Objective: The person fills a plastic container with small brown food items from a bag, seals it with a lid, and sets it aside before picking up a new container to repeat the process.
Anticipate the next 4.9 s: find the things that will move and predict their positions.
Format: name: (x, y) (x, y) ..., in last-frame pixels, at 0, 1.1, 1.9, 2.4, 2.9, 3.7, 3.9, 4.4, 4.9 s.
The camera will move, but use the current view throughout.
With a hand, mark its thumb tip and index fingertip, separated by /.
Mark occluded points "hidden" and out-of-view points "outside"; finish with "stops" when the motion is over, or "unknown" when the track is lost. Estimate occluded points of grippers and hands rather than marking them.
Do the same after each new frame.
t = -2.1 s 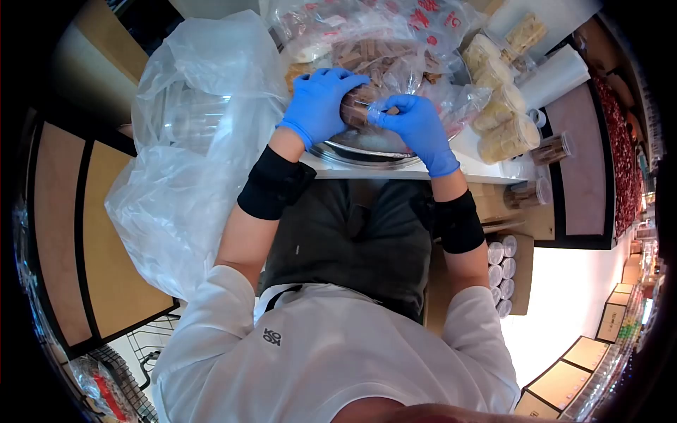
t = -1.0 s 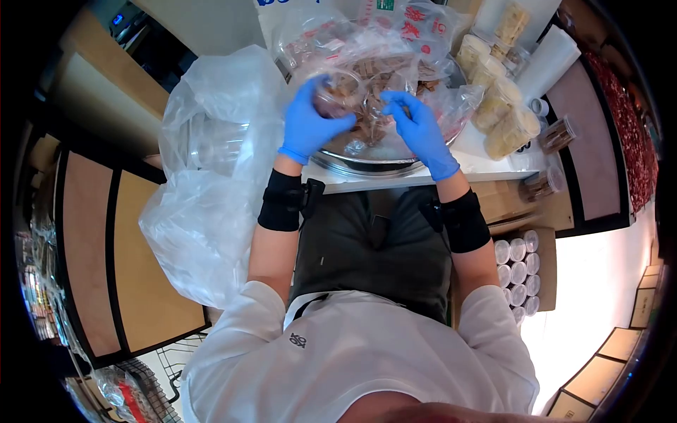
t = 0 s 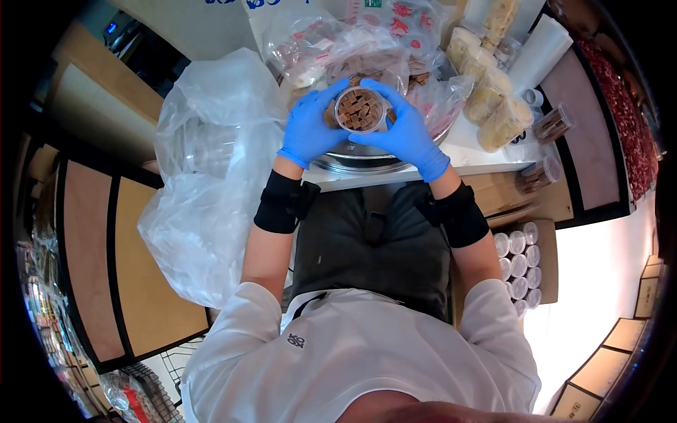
clear plastic jar of brown sticks: (359, 110) (356, 122) (365, 130) (361, 126) (356, 124) (348, 137) (348, 137) (360, 120) (353, 117)
left hand: (353, 126)/(336, 68) (355, 145)/(354, 97) (350, 145)/(357, 106) (349, 144)/(353, 101) (355, 138)/(352, 104) (352, 102)/(349, 119) (354, 106)/(355, 115) (356, 143)/(350, 105) (352, 140)/(352, 95)
right hand: (353, 138)/(362, 82) (383, 108)/(380, 104) (368, 126)/(374, 134) (373, 115)/(367, 114) (373, 122)/(356, 114) (374, 134)/(350, 126) (375, 135)/(352, 130) (404, 93)/(389, 80) (381, 110)/(381, 91)

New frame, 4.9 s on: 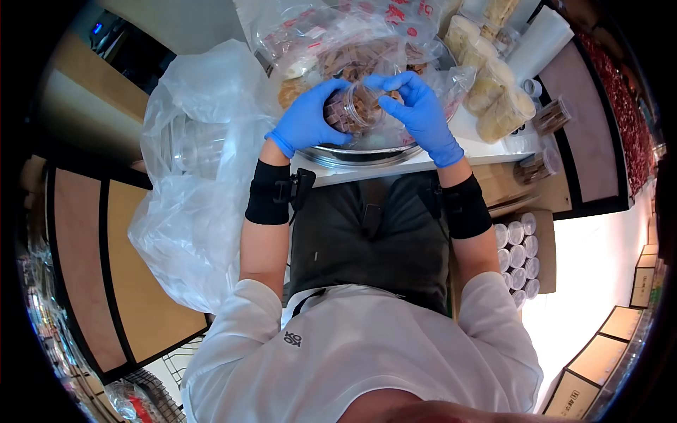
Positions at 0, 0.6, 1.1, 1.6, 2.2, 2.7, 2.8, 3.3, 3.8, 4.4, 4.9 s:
clear plastic jar of brown sticks: (350, 109) (345, 100) (341, 94) stops
left hand: (349, 134)/(348, 86) (340, 116)/(338, 75) (336, 113)/(334, 73) stops
right hand: (381, 102)/(380, 81) (383, 87)/(381, 85) (382, 89)/(376, 77) (371, 115)/(367, 87) (405, 89)/(402, 77) (403, 88)/(399, 74) (404, 77)/(405, 60) (394, 75)/(400, 57) (394, 79)/(391, 60) (393, 90)/(389, 83) (399, 97)/(395, 93)

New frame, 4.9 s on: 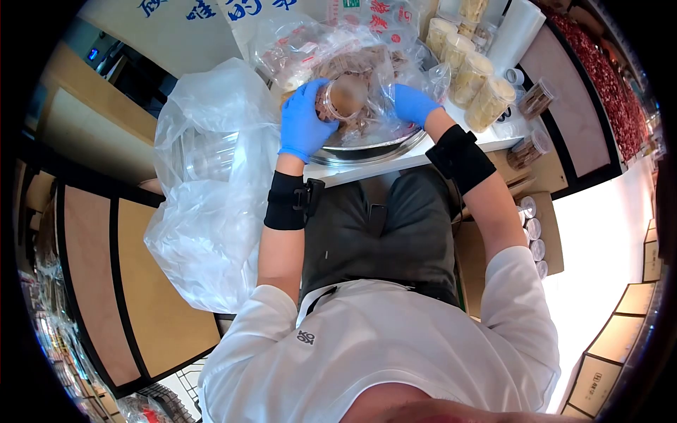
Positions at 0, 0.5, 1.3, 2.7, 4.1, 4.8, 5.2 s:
small bunch of brown food sticks: hidden (413, 71) (366, 81) (386, 75) (364, 96) hidden hidden
right hand: (390, 98)/(386, 96) (407, 75)/(406, 62) (353, 93)/(353, 75) (361, 73)/(367, 71) (353, 95)/(362, 93) (384, 102)/(382, 97) (376, 111)/(368, 91)

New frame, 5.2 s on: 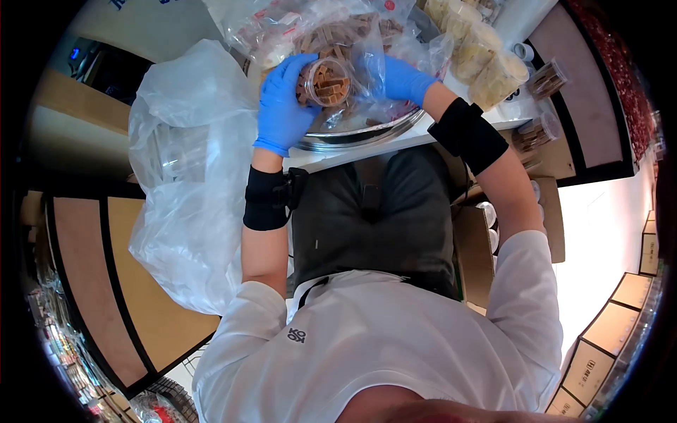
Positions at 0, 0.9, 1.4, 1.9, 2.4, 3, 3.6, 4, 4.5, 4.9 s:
right hand: (367, 86)/(358, 64) (349, 105)/(349, 80) (348, 102)/(356, 95) (360, 107)/(356, 90) (356, 115)/(348, 98) (360, 115)/(355, 98) (390, 46)/(389, 31) (337, 74)/(335, 50) (335, 74)/(335, 57) (339, 69)/(338, 60)

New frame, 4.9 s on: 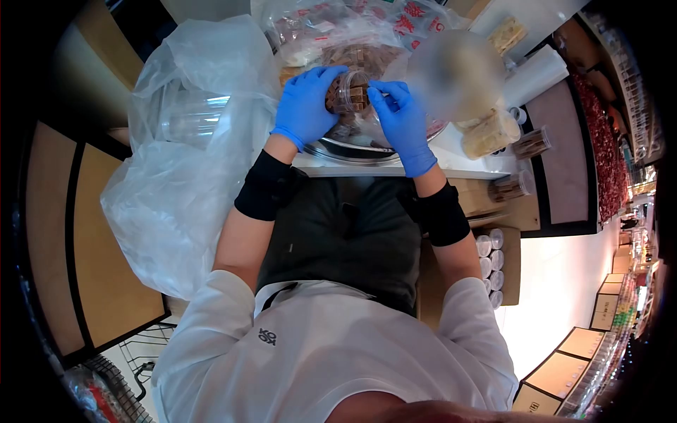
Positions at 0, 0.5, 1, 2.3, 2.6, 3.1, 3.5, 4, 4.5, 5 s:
clear plastic jar of brown sticks: (348, 93) (340, 89) (347, 96) (333, 82) (333, 82) stops
left hand: (339, 105)/(348, 68) (334, 103)/(338, 63) (350, 109)/(358, 72) (330, 102)/(323, 60) (332, 102)/(324, 61) stops
right hand: (370, 90)/(370, 81) (364, 106)/(364, 81) (358, 110)/(359, 99) (404, 98)/(406, 92) (364, 98)/(366, 69) (393, 77)/(397, 72) (398, 68)/(405, 65) (376, 94)/(381, 86) (377, 92)/(384, 83) (380, 122)/(384, 104)

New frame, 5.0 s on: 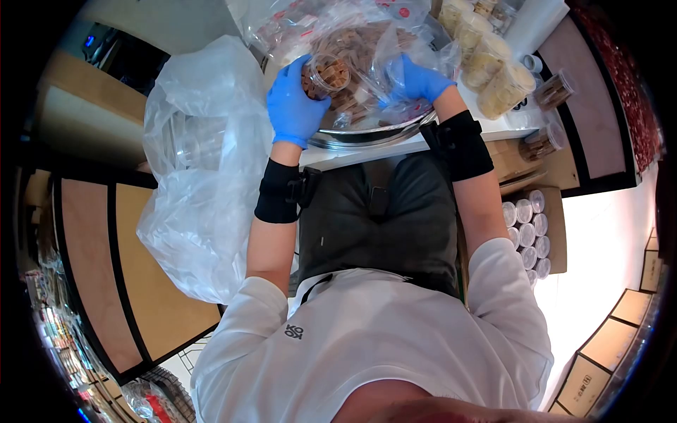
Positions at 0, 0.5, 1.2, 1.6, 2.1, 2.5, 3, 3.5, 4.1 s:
small bunch of brown food sticks: hidden hidden hidden hidden hidden (411, 39) (344, 74) (341, 74) hidden
right hand: (386, 99)/(386, 80) (383, 95)/(374, 77) (377, 92)/(371, 79) (376, 98)/(370, 88) (378, 90)/(374, 80) (396, 39)/(406, 31) (348, 77)/(342, 59) (335, 79)/(332, 59) (360, 63)/(352, 52)

